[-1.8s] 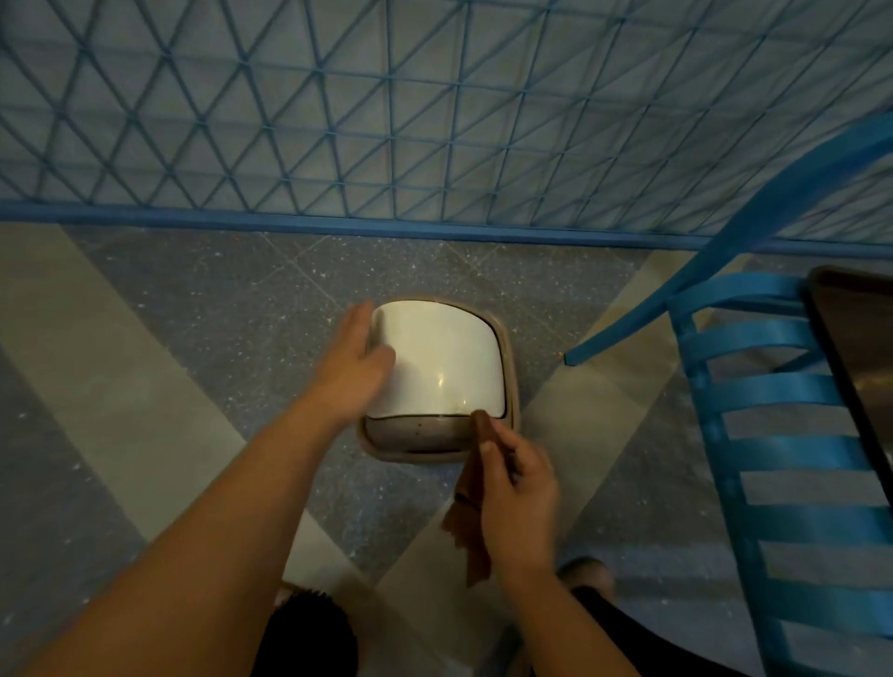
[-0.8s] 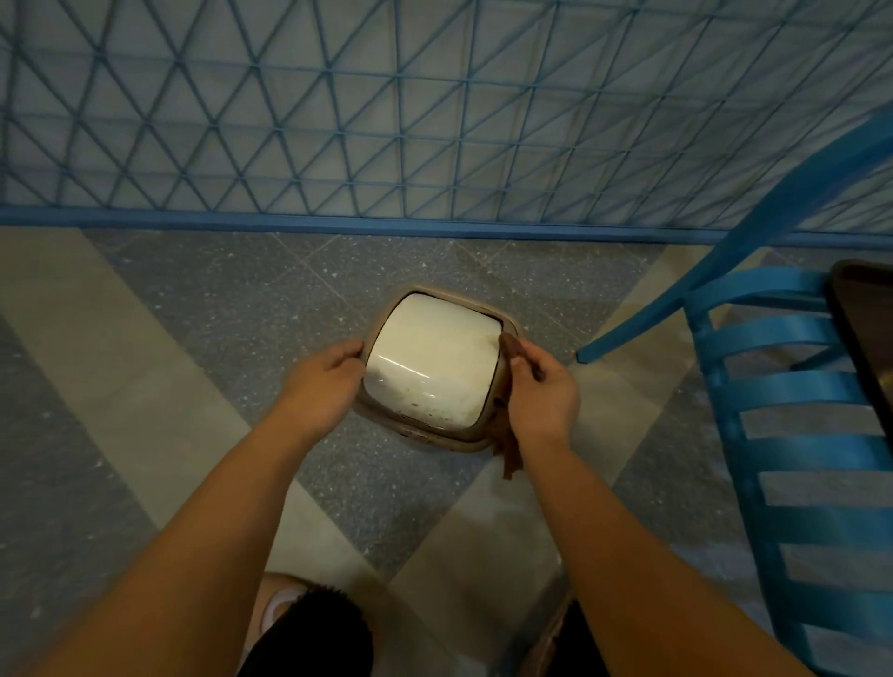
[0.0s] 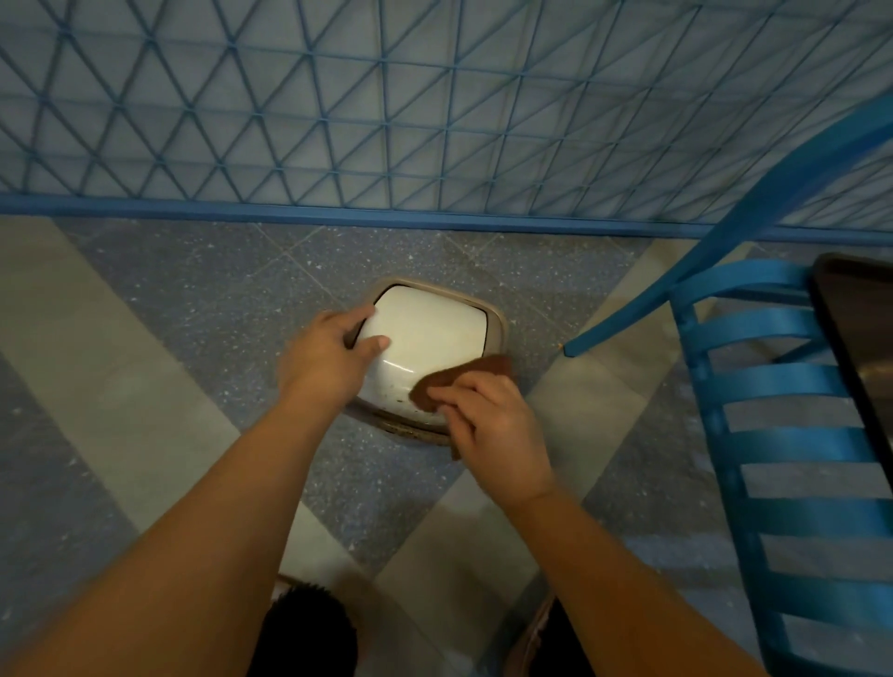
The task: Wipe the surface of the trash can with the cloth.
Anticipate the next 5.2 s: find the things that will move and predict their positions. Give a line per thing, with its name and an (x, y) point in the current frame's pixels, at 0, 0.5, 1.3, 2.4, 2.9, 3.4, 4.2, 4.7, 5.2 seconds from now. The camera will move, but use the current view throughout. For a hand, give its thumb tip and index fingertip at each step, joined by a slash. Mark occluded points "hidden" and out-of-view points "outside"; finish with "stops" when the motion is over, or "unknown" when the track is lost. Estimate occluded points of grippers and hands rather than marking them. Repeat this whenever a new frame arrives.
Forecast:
beige trash can with white swing lid: (426, 357) (425, 359) (432, 354) (430, 353) (426, 352) (429, 351) (427, 335) stops
brown cloth: (449, 380) (494, 497) (515, 396) (469, 460) (503, 385) (493, 418) (509, 428) (512, 429) (517, 414)
left hand: (383, 329)/(369, 301) (382, 331)/(376, 302) (483, 410)/(501, 315) (469, 424)/(499, 323) (475, 423)/(496, 325) (474, 421)/(499, 326) (464, 395)/(480, 349) stops
right hand: (450, 403)/(438, 387) (506, 436)/(496, 420) (512, 326)/(504, 319) (484, 412)/(488, 407) (515, 330)/(512, 324) (513, 360)/(507, 353) (512, 360)/(508, 355) (515, 359)/(506, 353) (508, 344)/(495, 347)

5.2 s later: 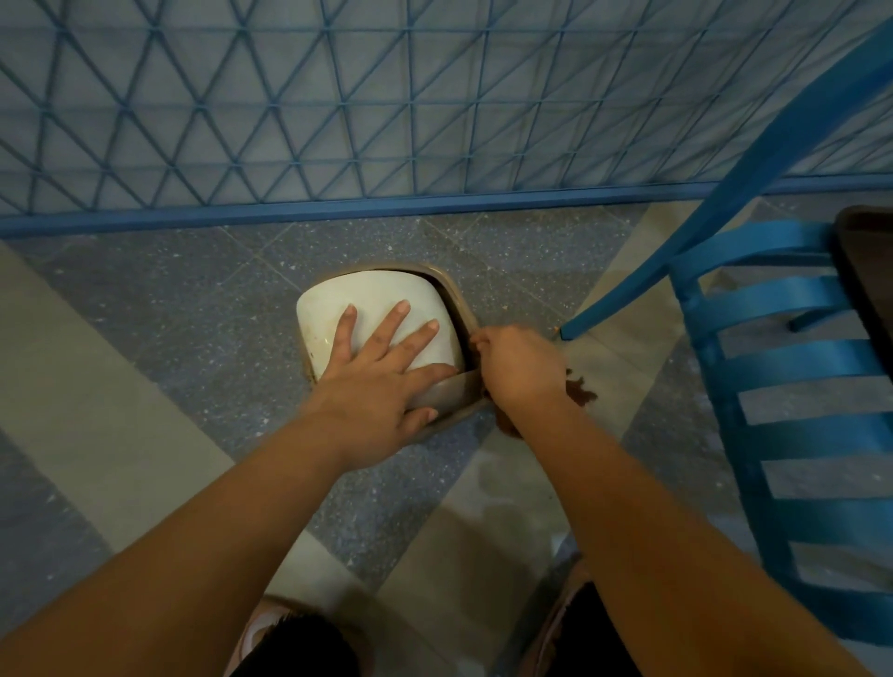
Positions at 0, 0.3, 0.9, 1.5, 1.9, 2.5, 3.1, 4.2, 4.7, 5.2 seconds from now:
brown cloth: (508, 416) (477, 487) (509, 423) (442, 502) (430, 518) (423, 499) (428, 357) (428, 346) (452, 320) (448, 307)
left hand: (440, 401)/(457, 357) (438, 403)/(459, 354) (396, 394)/(418, 294) (375, 394)/(414, 298) (387, 393)/(419, 296) (387, 393)/(418, 295) (389, 398)/(406, 286) (392, 395)/(404, 283) stops
right hand: (492, 341)/(479, 344) (484, 407)/(477, 395) (502, 344)/(492, 339) (449, 419)/(440, 408) (437, 438)/(429, 426) (434, 440)/(435, 420) (435, 364)/(426, 336) (431, 354)/(431, 315) (464, 325)/(464, 299) (458, 319)/(457, 292)

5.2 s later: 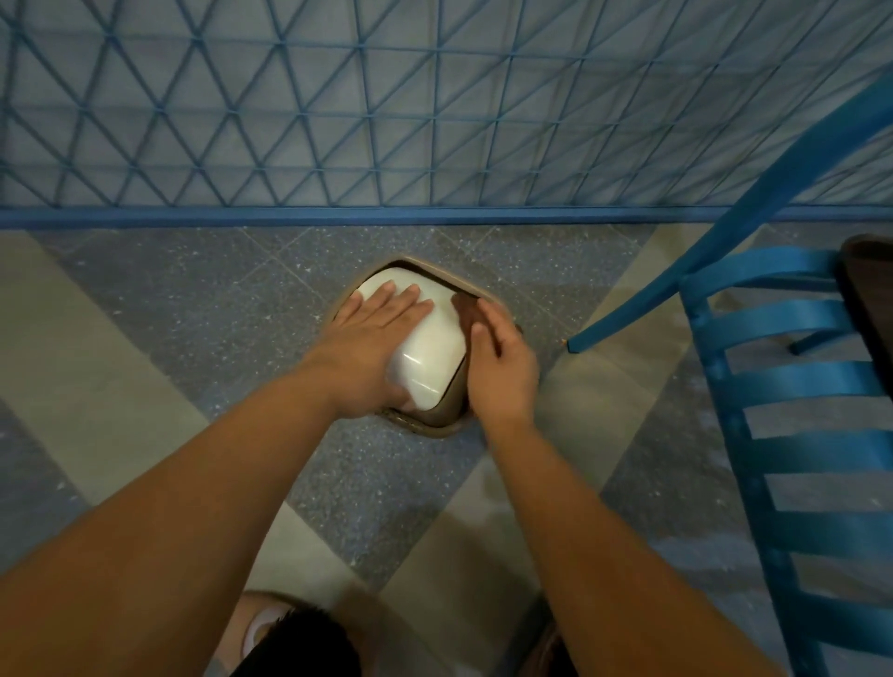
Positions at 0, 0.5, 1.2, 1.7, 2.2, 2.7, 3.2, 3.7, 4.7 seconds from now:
beige trash can with white swing lid: (417, 345) (415, 341) (400, 345) (408, 350) (401, 360) (408, 357) (406, 356) (424, 355) (426, 352)
brown cloth: (467, 314) (450, 343) (460, 315) (444, 340) (417, 356) (470, 319) (480, 346) (477, 405) (427, 497)
left hand: (414, 394)/(430, 291) (392, 356)/(343, 253) (333, 346)/(325, 332) (333, 338)/(322, 312) (376, 317)/(370, 293) (380, 356)/(355, 314) (391, 405)/(362, 309) (398, 404)/(370, 305) (393, 401)/(376, 298)
right hand: (477, 326)/(477, 300) (447, 357)/(443, 325) (389, 316)/(385, 294) (459, 358)/(446, 324) (424, 388)/(410, 365) (477, 331)/(473, 301) (473, 365)/(480, 336) (489, 406)/(499, 386) (449, 444)/(437, 454)

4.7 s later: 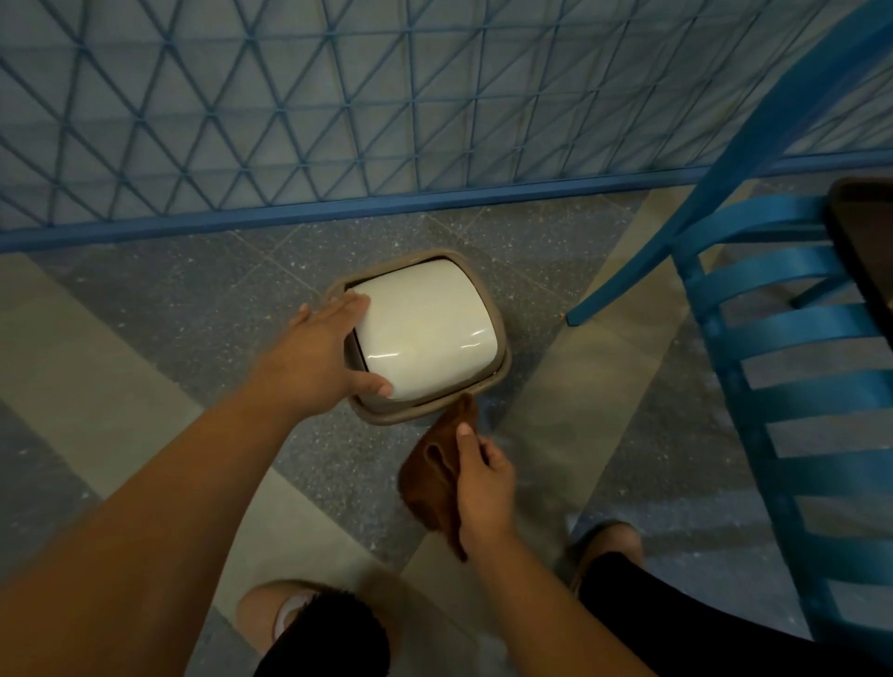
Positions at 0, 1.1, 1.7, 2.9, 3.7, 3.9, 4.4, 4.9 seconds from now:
beige trash can with white swing lid: (421, 334) (418, 334) (418, 334) (422, 325) (414, 317) stops
brown cloth: (435, 475) (378, 477) (504, 408) (491, 454) (507, 405) (509, 454) (490, 380) (490, 297)
left hand: (393, 384)/(367, 285) (388, 388)/(364, 288) (385, 389)/(362, 288) (484, 364)/(507, 276) (474, 345)/(497, 261) (483, 356)/(499, 263) (479, 348)/(469, 250) (485, 356)/(470, 249)
right hand: (452, 422)/(442, 434) (414, 422)/(410, 423) (521, 378)/(516, 370) (496, 386)/(494, 388) (509, 340)/(507, 345) (501, 384)/(498, 390) (494, 348)/(504, 319) (496, 276)/(485, 262)

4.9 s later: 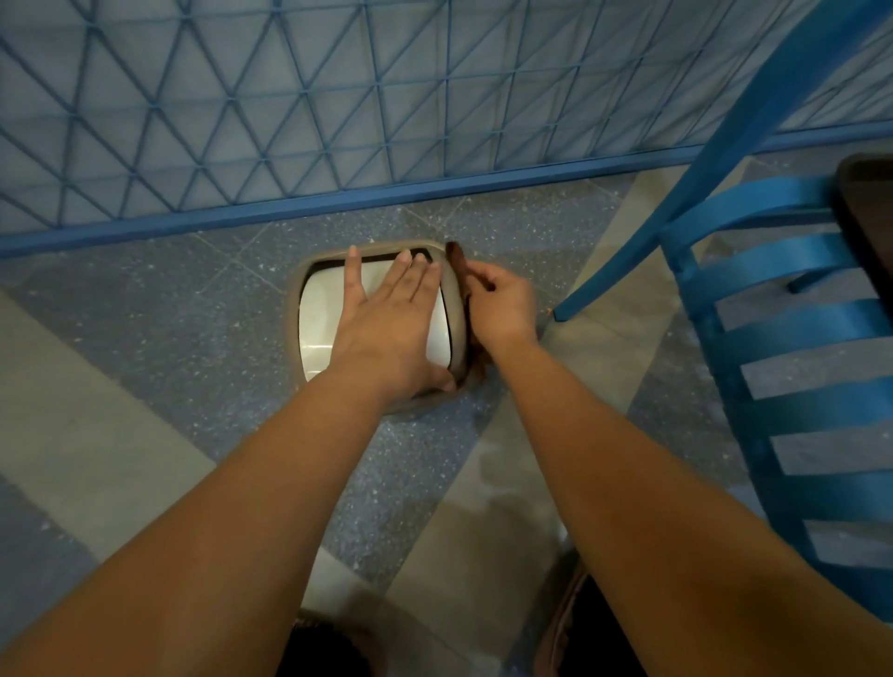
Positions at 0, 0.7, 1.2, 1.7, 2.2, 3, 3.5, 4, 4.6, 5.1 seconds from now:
beige trash can with white swing lid: (377, 325) (383, 323) (377, 322) (370, 336) (362, 337) (371, 344) (376, 373) (372, 375) (389, 371) (388, 370)
brown cloth: (465, 300) (491, 352) (482, 323) (478, 405) (411, 290) (500, 338) (498, 439) (525, 365) (524, 372) (525, 390)
left hand: (458, 368)/(437, 249) (464, 365)/(448, 249) (457, 359)/(439, 249) (383, 410)/(292, 409) (393, 322)/(291, 359) (369, 342)/(284, 367) (405, 456)/(398, 440) (378, 467)/(338, 465) (332, 436)/(294, 412) (370, 460)/(353, 451)
right hand: (470, 277)/(458, 262) (494, 317)/(486, 296) (453, 249)/(449, 281) (486, 353)/(477, 350) (412, 292)/(392, 275) (476, 287)/(465, 280) (503, 391)/(488, 367) (505, 297)/(517, 298) (489, 316)/(491, 322) (491, 332)/(498, 345)

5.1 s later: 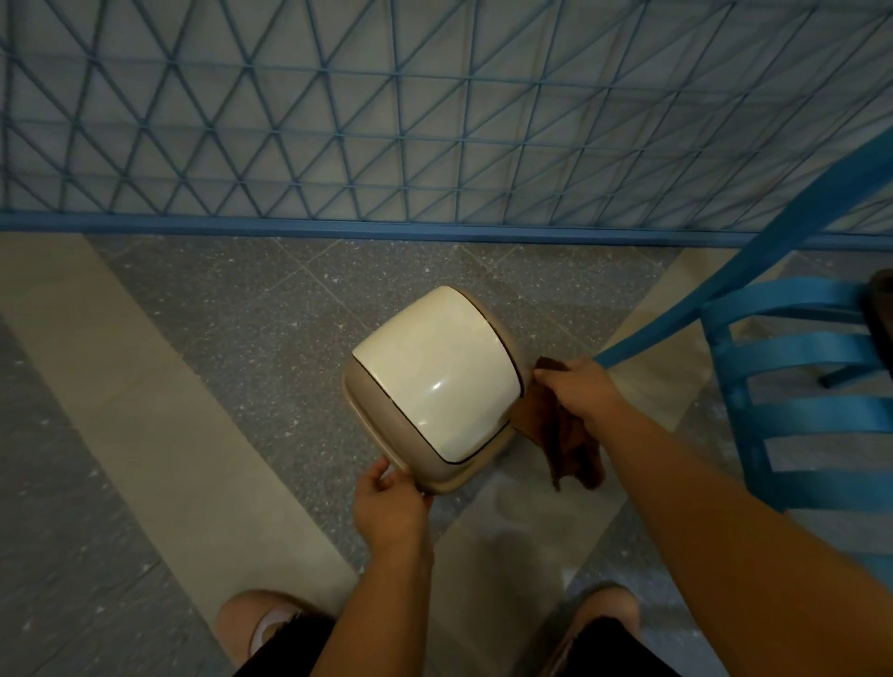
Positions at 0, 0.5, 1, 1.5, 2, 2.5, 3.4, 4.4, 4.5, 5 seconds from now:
beige trash can with white swing lid: (437, 387) (428, 370) (429, 366) (432, 362) (427, 362) (427, 362) (447, 358) (440, 355) (440, 353) (448, 364)
brown cloth: (558, 427) (522, 479) (513, 482) (504, 455) (393, 388) (378, 440) (478, 435) (480, 416) (446, 415) (482, 436)
left hand: (407, 464)/(392, 453) (357, 417)/(347, 407) (352, 405)/(344, 395) (347, 396)/(326, 393) (385, 325)/(393, 287) (369, 318)/(393, 288) (404, 353)/(406, 290) (388, 341)/(408, 283) (389, 341)/(408, 283) (397, 351)/(418, 290)
right hand: (535, 369)/(539, 382) (516, 413)/(519, 413) (515, 418)/(519, 416) (549, 409)/(556, 395) (402, 403)/(393, 379) (382, 433)/(366, 420) (485, 464)/(473, 421) (487, 416)/(473, 392) (453, 449)/(434, 424) (497, 461)/(476, 450)

